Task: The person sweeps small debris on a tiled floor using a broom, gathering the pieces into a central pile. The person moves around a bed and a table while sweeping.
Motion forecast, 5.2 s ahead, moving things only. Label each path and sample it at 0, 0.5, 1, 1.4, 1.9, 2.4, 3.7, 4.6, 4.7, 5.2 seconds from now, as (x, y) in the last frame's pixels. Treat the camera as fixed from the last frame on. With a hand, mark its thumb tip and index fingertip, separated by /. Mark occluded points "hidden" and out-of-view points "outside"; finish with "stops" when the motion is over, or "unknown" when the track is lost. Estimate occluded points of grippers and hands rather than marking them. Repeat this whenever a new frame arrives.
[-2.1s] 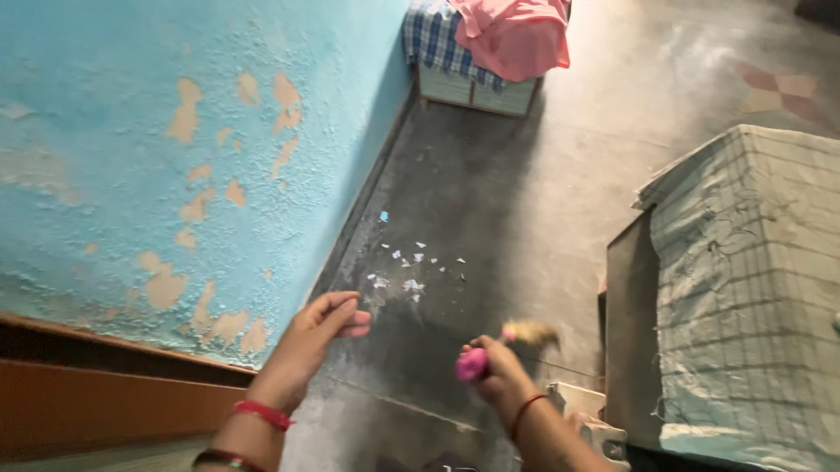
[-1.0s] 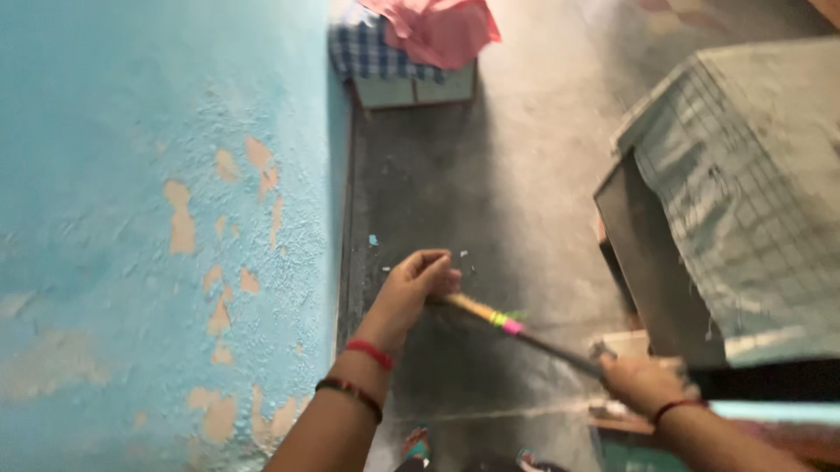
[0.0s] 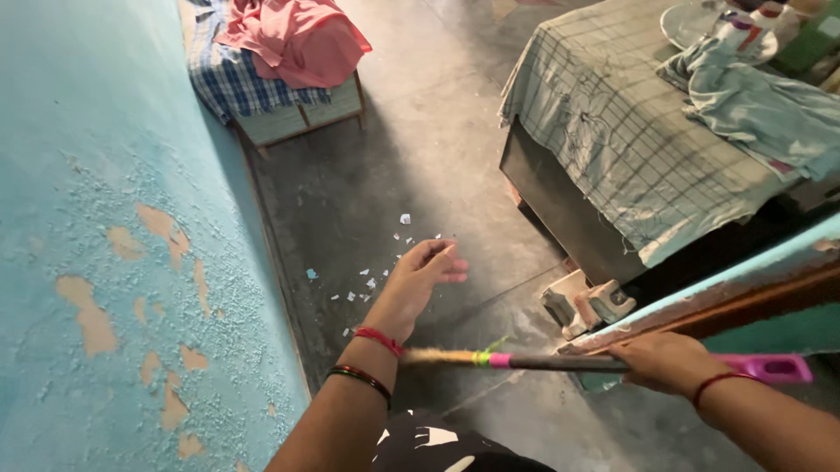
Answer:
grass broom with pink-ended handle: (558, 362) (564, 347) (577, 346) (547, 381) (590, 376) (590, 366) (494, 332) (514, 244) (494, 263) (505, 228)
left hand: (449, 251)/(456, 247) (463, 260)/(469, 258) (483, 269)/(486, 266) (499, 268)/(500, 267) (498, 281)/(496, 278) (479, 274)/(482, 270) (372, 239)/(383, 235) (375, 204)/(375, 203) (372, 206)/(372, 206) (361, 210)/(363, 211)
right hand: (628, 382)/(621, 357) (627, 383)/(626, 362) (625, 388)/(635, 374) (593, 397)/(596, 380) (652, 400)/(654, 386) (624, 419)/(637, 427) (559, 371)/(554, 353) (559, 238)/(560, 227) (540, 250)/(541, 241) (545, 225)/(544, 217)

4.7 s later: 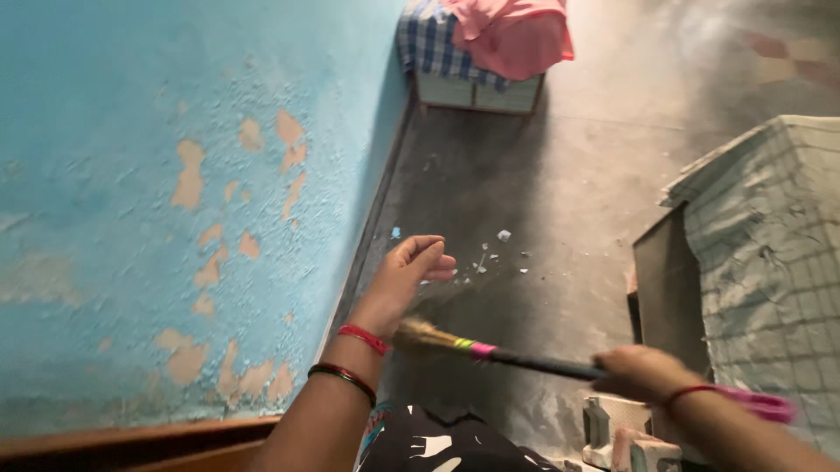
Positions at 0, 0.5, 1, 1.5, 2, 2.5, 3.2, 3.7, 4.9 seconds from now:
grass broom with pink-ended handle: (538, 363) (577, 335) (473, 364) (521, 325) (501, 325) (470, 360) (491, 302) (490, 258) (461, 364)
left hand: (438, 247)/(443, 243) (427, 244)/(433, 243) (403, 249)/(409, 247) (410, 248)/(415, 246) (358, 262)/(365, 259) (363, 252)/(372, 252) (352, 254)/(360, 253) (349, 241)/(358, 240) (339, 252)/(349, 252)
right hand: (596, 388)/(604, 378) (622, 365)/(628, 355) (523, 371)/(516, 365) (588, 350)/(576, 335) (550, 339)/(545, 333) (535, 354)/(525, 348) (564, 285)/(547, 284) (556, 262)/(546, 257) (521, 342)/(510, 337)

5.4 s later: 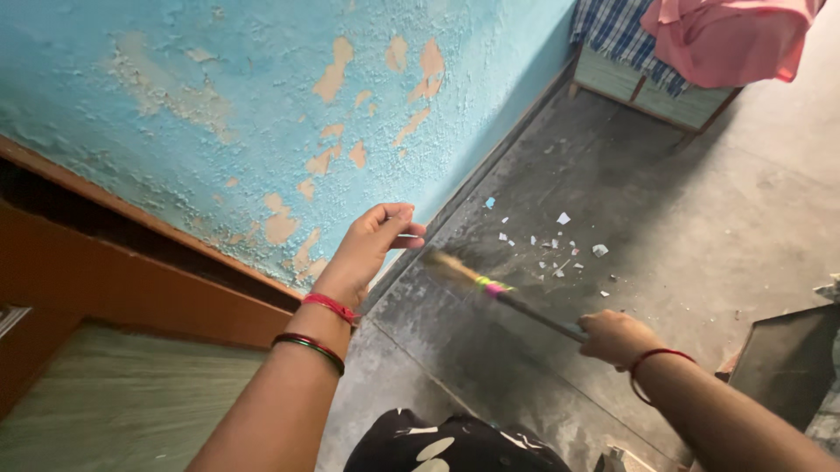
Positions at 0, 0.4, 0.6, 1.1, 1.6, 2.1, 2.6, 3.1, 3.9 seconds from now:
grass broom with pink-ended handle: (535, 315) (530, 344) (541, 352) (568, 348) (561, 365) (516, 347) (510, 319) (532, 343) (537, 279)
left hand: (405, 212)/(415, 212) (442, 195)/(450, 199) (451, 200)/(459, 203) (491, 197)/(498, 200) (516, 166)/(525, 173) (532, 170)/(542, 181) (513, 156)/(525, 167) (530, 160)/(542, 173) (512, 151)/(522, 160)
right hand: (586, 347)/(583, 334) (607, 365)/(600, 355) (608, 379)/(603, 359) (635, 388)/(629, 376) (602, 414)/(607, 411) (585, 388)/(574, 377) (543, 373)/(540, 363) (536, 392)/(554, 392) (563, 317)/(568, 305)

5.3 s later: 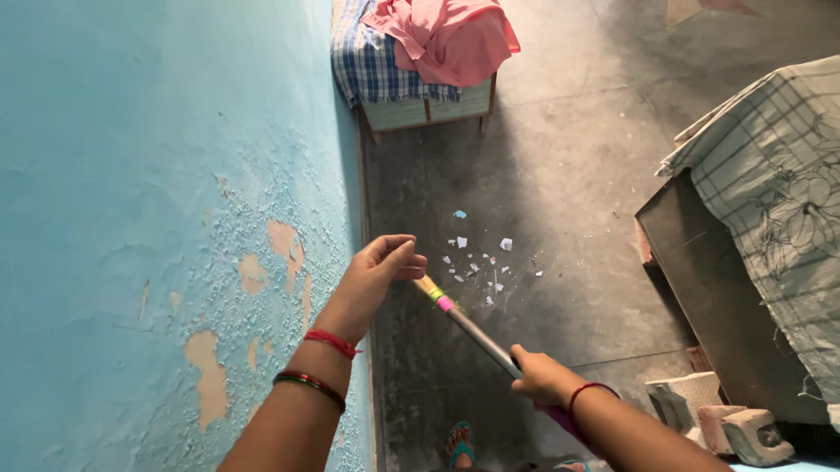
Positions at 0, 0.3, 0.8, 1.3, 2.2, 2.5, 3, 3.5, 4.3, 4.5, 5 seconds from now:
grass broom with pink-ended handle: (475, 334) (462, 332) (443, 329) (416, 304) (494, 320) (464, 347) (522, 321) (516, 364) (590, 431) (583, 459) (622, 437)
left hand: (407, 245)/(416, 242) (411, 236)/(419, 233) (399, 222)/(408, 219) (382, 219)/(392, 217) (425, 230)/(439, 227) (446, 238)/(458, 233) (458, 246)/(471, 244) (471, 252)/(484, 249) (576, 317)/(580, 312) (590, 329)/(593, 322) (593, 345)/(595, 335)
right hand: (516, 383)/(518, 365) (493, 369)/(496, 357) (465, 361)/(463, 346) (429, 337)/(432, 328) (519, 377)/(521, 360) (494, 384)/(491, 375) (535, 372)/(543, 354) (585, 412)/(578, 390) outside outside outside

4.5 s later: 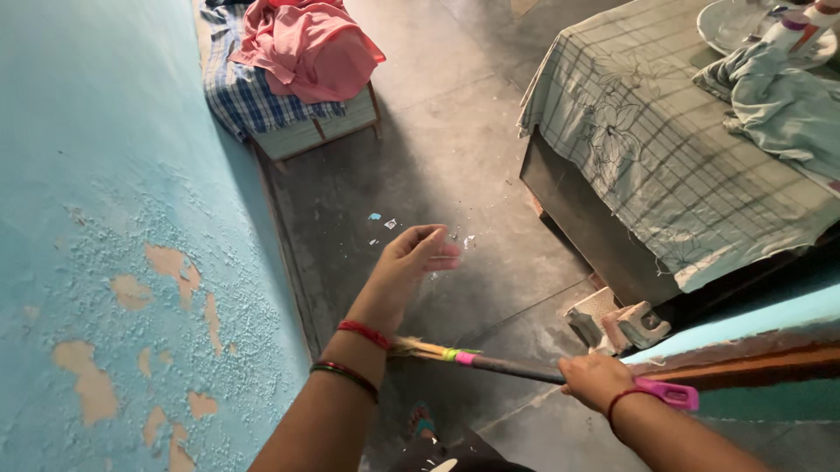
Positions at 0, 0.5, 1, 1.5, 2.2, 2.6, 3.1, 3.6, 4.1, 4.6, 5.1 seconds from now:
grass broom with pink-ended handle: (512, 368) (541, 341) (550, 327) (602, 349) (563, 352) (515, 330) (519, 304) (476, 336) (482, 308) (481, 296) (451, 341)
left hand: (437, 233)/(448, 232) (439, 242)/(450, 241) (457, 242)/(467, 240) (477, 245)/(486, 242) (473, 215)/(483, 213) (435, 155)/(447, 162) (431, 150)/(444, 158) (431, 148)/(444, 157) (436, 150)/(450, 160) (422, 149)/(435, 158) (436, 149)/(449, 159)
right hand: (564, 392)/(573, 375) (610, 359)/(605, 348) (596, 374)/(600, 359) (662, 372)/(660, 357) (619, 380)/(625, 364) (571, 367)/(569, 339) (558, 344)/(570, 333) (520, 357)/(528, 344) (525, 342)/(534, 333) (513, 332)/(524, 326) (508, 362)/(517, 346)

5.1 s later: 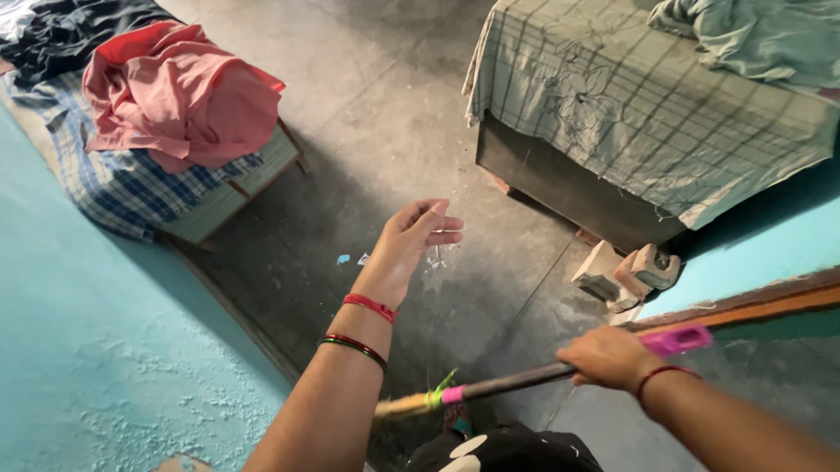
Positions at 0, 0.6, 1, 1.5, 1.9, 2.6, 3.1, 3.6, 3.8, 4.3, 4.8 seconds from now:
grass broom with pink-ended handle: (505, 384) (506, 340) (529, 312) (532, 310) (504, 313) (534, 286) (584, 293) (560, 295) (580, 282) (539, 265) (573, 279)
left hand: (439, 205)/(447, 205) (415, 214)/(424, 213) (413, 214)/(426, 214) (411, 225)/(423, 223) (415, 225)/(427, 226) (416, 219)/(428, 218) (406, 225)/(419, 226) (432, 211)/(443, 215) (434, 200)/(445, 205) (427, 208)/(434, 210) (457, 191)/(464, 194)
right hand: (575, 385)/(574, 363) (567, 362)/(574, 345) (584, 352)/(596, 339) (511, 320)/(508, 326) (509, 340)/(512, 346) (551, 316)/(555, 315) (570, 307)/(573, 313) (566, 319)/(566, 325) (567, 307)/(568, 311) (548, 306)/(551, 284) (573, 320)/(582, 302)

